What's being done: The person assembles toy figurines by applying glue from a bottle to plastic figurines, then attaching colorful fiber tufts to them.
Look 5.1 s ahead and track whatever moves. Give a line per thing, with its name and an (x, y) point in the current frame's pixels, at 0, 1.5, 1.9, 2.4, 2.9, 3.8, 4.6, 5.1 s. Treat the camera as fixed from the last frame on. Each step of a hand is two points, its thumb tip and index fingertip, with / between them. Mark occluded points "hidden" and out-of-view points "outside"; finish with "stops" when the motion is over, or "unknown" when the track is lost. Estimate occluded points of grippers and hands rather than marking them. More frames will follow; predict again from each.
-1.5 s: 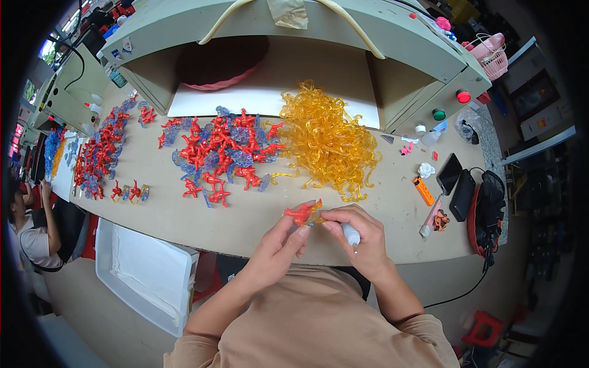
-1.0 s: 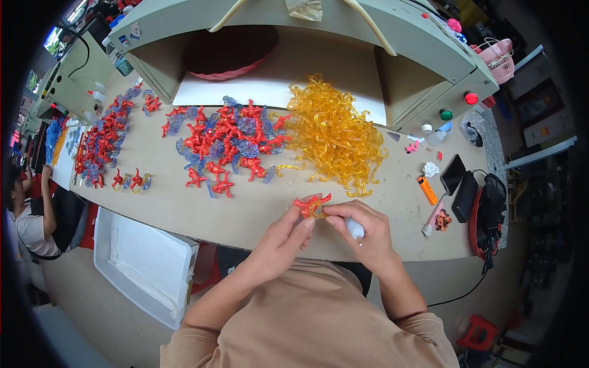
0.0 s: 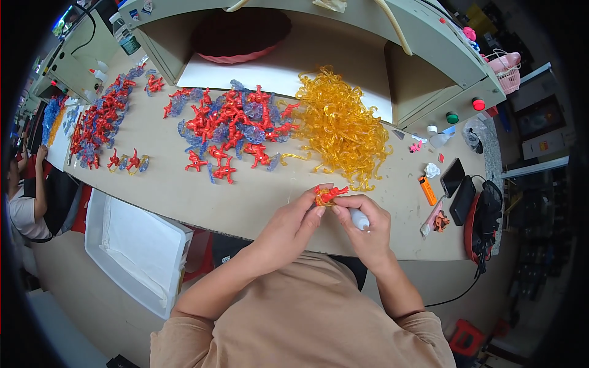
red figurine with yellow swirl and blue base: (328, 196) (319, 187) (314, 188) (297, 190) stops
small white glue bottle: (359, 219) (365, 209) (361, 207) (361, 204) (358, 199) (339, 208) (343, 207) (346, 206)
left hand: (321, 209)/(329, 194) (320, 201)/(326, 203) (308, 199)/(326, 188) (295, 200)/(314, 192) stops
right hand: (337, 208)/(339, 200) (339, 203)/(341, 195) (340, 201)/(342, 191) (343, 211)/(349, 195) (358, 202)/(358, 195) (329, 213)/(342, 200) unknown

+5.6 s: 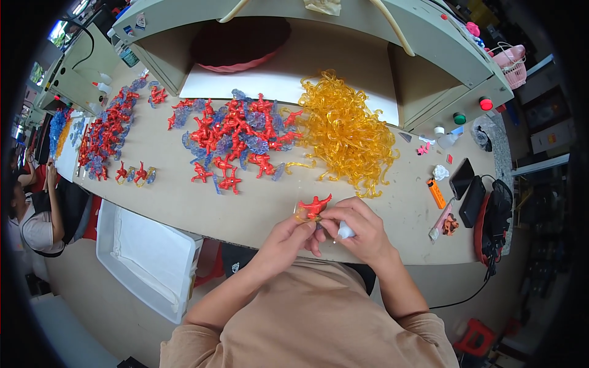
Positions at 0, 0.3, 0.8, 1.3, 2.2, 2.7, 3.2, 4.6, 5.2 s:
red figurine with yellow swirl and blue base: (314, 209) (319, 213) (321, 214) (320, 215) (318, 240) (304, 219) (298, 210) stops
small white glue bottle: (346, 230) (344, 238) (346, 239) (349, 229) (354, 242) (371, 229) (365, 222) hidden (364, 214)
left hand: (311, 221)/(323, 226) (314, 225)/(326, 234) (316, 226)/(326, 236) (314, 229)/(321, 222) (312, 242)/(326, 233) (302, 224)/(308, 212) (296, 213)/(299, 197) stops
right hand: (327, 225)/(328, 213) (330, 234)/(328, 219) (329, 233)/(331, 219) (327, 229)/(333, 208) (331, 246)/(327, 223) (347, 234)/(346, 210) (354, 234)/(358, 218) unknown

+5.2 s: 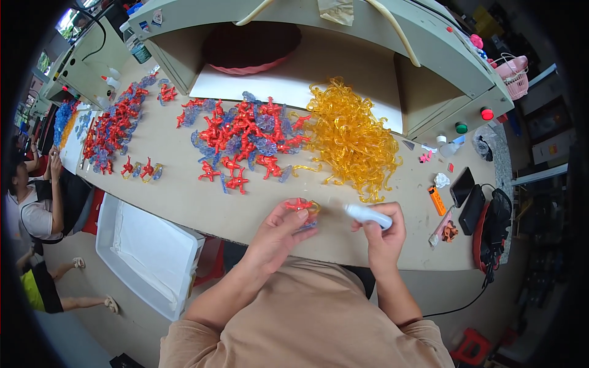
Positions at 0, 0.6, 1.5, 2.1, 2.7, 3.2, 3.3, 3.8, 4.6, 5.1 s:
small white glue bottle: (367, 216) (348, 222) (347, 224) (348, 226) (347, 231) (357, 225) (342, 226) (341, 221) (343, 224) (346, 223)
left hand: (303, 212)/(303, 202) (307, 215)/(307, 205) (308, 221)/(305, 208) (309, 219)/(307, 208) (309, 220)/(306, 209) (313, 226)/(310, 211) (305, 227)/(302, 213) (306, 220)/(304, 207) (307, 224)/(305, 211) (312, 221)/(312, 209)
right hand: (352, 224)/(366, 213) (323, 219)/(327, 211) (325, 219)/(323, 212) (324, 218)/(324, 212) (325, 220)/(327, 214) (330, 224)/(321, 218) (322, 223)/(313, 218) (322, 220)/(312, 213) (323, 224)/(313, 215) (327, 222)/(319, 214)

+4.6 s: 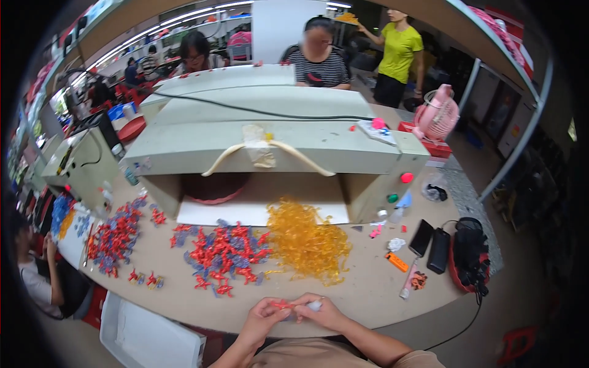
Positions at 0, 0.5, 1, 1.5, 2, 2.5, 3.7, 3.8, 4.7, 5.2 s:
small white glue bottle: (314, 305) (317, 305) (318, 307) (317, 305) (324, 299) (305, 308) (318, 306) (317, 307) (316, 307) (326, 301)
left hand: (286, 311)/(283, 302) (289, 308)/(288, 300) (289, 312)/(288, 304) (289, 309)/(287, 301) (285, 308)/(286, 295) (290, 325)/(288, 304) (277, 314)/(279, 296) (277, 314)/(279, 296) unknown
right hand: (298, 309)/(290, 304) (301, 307)/(294, 303) (301, 310)/(295, 307) (300, 307)/(294, 303) (306, 302)/(300, 299) (300, 306)/(287, 310) (309, 315)/(319, 300) (309, 316)/(319, 301) (307, 315)/(317, 302) (318, 310)/(327, 298)

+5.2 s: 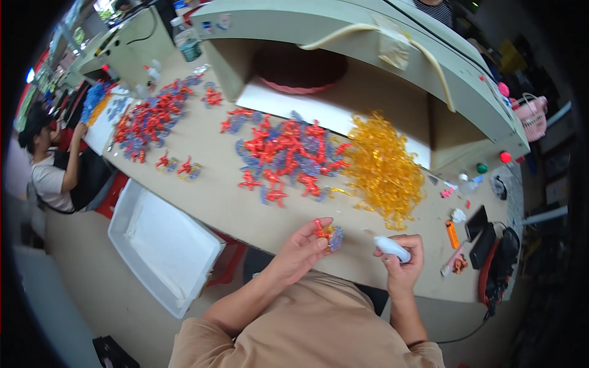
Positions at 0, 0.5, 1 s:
red figurine with yellow swirl and blue base: (328, 235) (206, 182) (198, 164)
small white glue bottle: (391, 247) (377, 242) (369, 242)
left hand: (321, 238)/(327, 218) (214, 187)/(207, 171) (208, 157)/(197, 141)
right hand: (378, 254)/(393, 244) (366, 244)/(381, 235) (359, 245)/(372, 236)

